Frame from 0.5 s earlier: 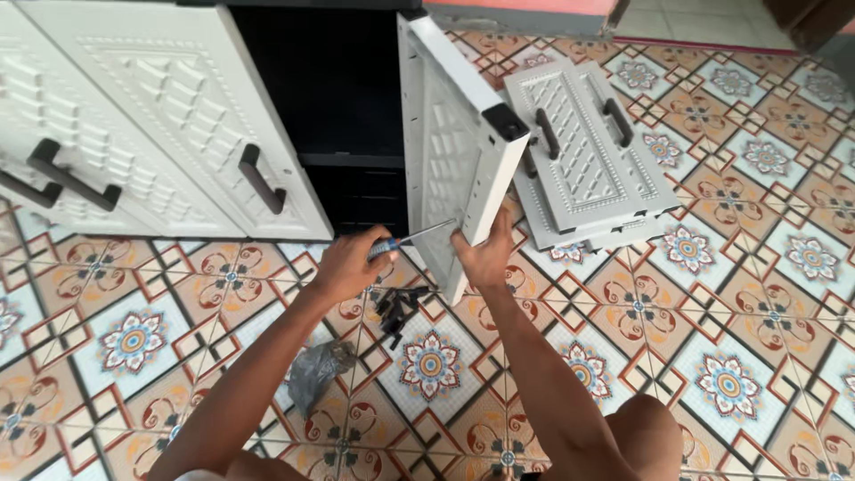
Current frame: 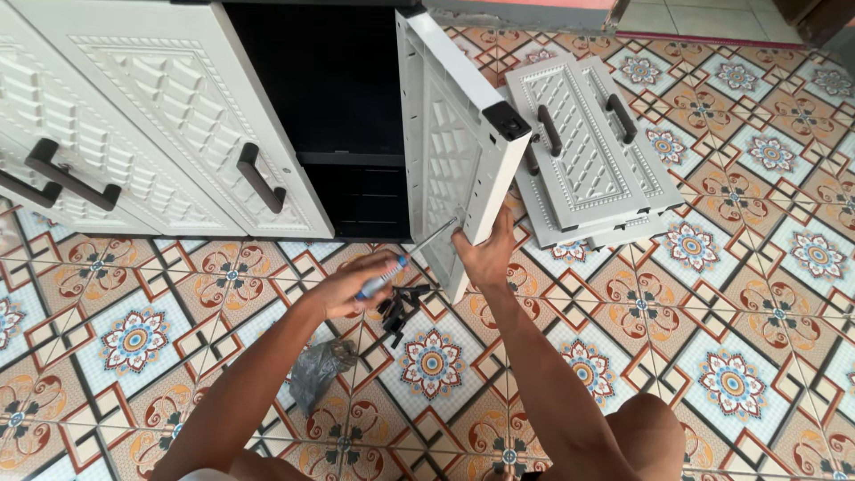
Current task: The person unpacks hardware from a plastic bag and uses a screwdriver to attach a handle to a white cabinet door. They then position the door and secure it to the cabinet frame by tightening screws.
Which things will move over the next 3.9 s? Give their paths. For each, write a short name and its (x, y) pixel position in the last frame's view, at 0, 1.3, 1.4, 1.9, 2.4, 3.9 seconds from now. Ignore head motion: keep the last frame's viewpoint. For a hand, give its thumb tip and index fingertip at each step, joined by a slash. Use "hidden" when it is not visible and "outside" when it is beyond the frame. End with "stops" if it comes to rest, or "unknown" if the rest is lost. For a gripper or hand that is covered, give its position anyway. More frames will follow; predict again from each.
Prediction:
blue-handled screwdriver: (401, 262) (406, 268) (402, 253) (401, 241) (400, 253) (401, 257)
left hand: (393, 263)/(405, 274) (404, 266)/(402, 289) (401, 258)/(392, 275) (395, 243)/(387, 236) (392, 267)/(393, 268) (391, 268)/(389, 267)

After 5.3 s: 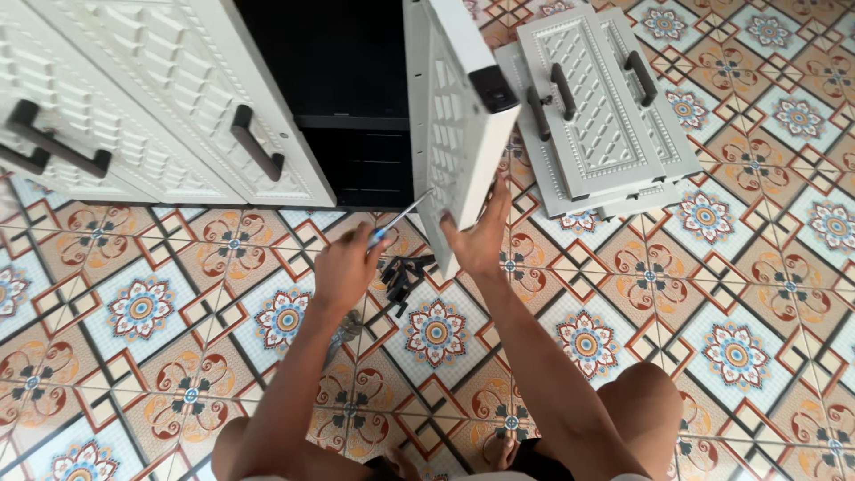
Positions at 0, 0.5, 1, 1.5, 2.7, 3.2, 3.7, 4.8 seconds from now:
blue-handled screwdriver: (387, 227) (369, 221) (381, 227) (385, 223) (419, 310) (502, 316) hidden (435, 318)
white cabinet door with black corner cap: (458, 123) (411, 137) (412, 136) (416, 134) (438, 146) (488, 161) (495, 146) (482, 148)
left hand: (386, 243)/(372, 235) (403, 246)/(374, 228) (414, 235)/(388, 220) (416, 235)/(390, 218) (423, 313)/(426, 308) (467, 293)/(441, 264) (489, 252)/(469, 213) (351, 199)/(342, 187)
right hand: (447, 215)/(495, 173) (436, 224)/(443, 198) (440, 222)/(448, 198) (438, 229)/(444, 208) (448, 290)/(443, 299) (498, 270)/(503, 268) (499, 233)/(506, 224) (422, 294)/(417, 303)

